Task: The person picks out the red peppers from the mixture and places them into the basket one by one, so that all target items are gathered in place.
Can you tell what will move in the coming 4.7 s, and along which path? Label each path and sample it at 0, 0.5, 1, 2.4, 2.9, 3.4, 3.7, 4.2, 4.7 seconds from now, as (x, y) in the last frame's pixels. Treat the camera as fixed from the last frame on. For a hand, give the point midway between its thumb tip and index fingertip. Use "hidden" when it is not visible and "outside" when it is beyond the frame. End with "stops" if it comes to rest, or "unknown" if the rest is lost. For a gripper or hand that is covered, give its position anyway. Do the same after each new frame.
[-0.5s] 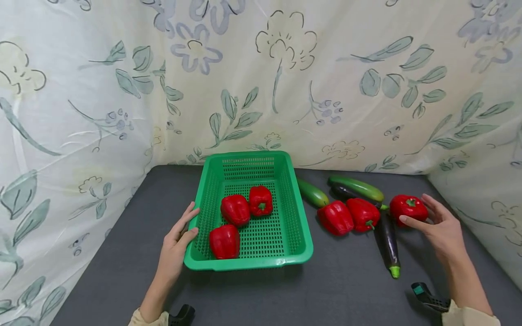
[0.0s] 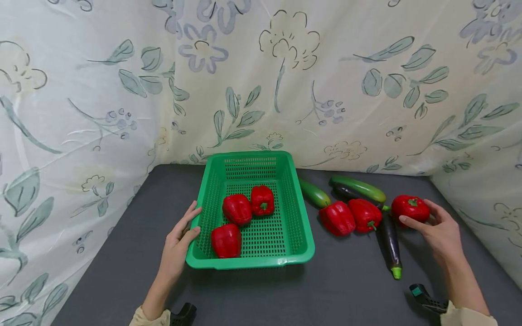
red bell pepper: (410, 210) (409, 212) (409, 213) (409, 214) (409, 212) (407, 210) (404, 210) (395, 211) (394, 212)
right hand: (418, 207) (419, 208) (420, 209) (421, 208) (420, 208) (419, 207) (416, 205) (407, 206) (407, 207)

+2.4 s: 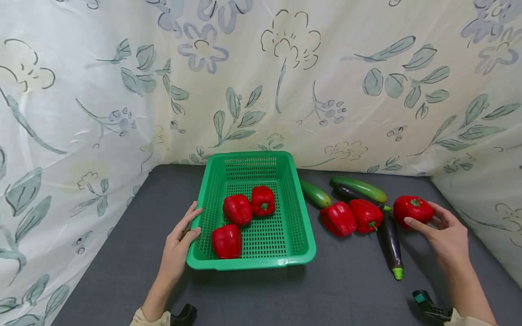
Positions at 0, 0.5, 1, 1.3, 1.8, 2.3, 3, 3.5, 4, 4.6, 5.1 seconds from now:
red bell pepper: (413, 211) (412, 209) (412, 208) (409, 207) (401, 205) (401, 205) (402, 204) (391, 196) (363, 185) (328, 177) (302, 173)
right hand: (423, 208) (421, 207) (421, 206) (418, 205) (409, 206) (409, 206) (409, 205) (400, 198) (372, 188) (337, 180) (310, 174)

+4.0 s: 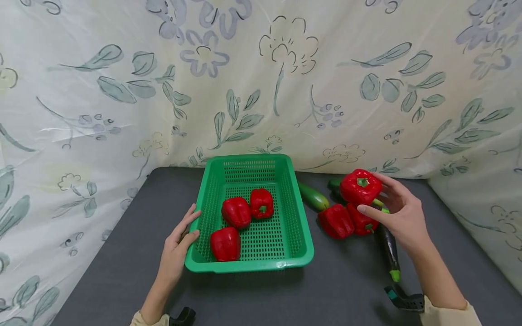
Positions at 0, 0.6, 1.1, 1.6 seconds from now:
red bell pepper: (360, 187) (326, 180) (300, 175) (283, 164)
right hand: (370, 190) (335, 182) (308, 177) (290, 165)

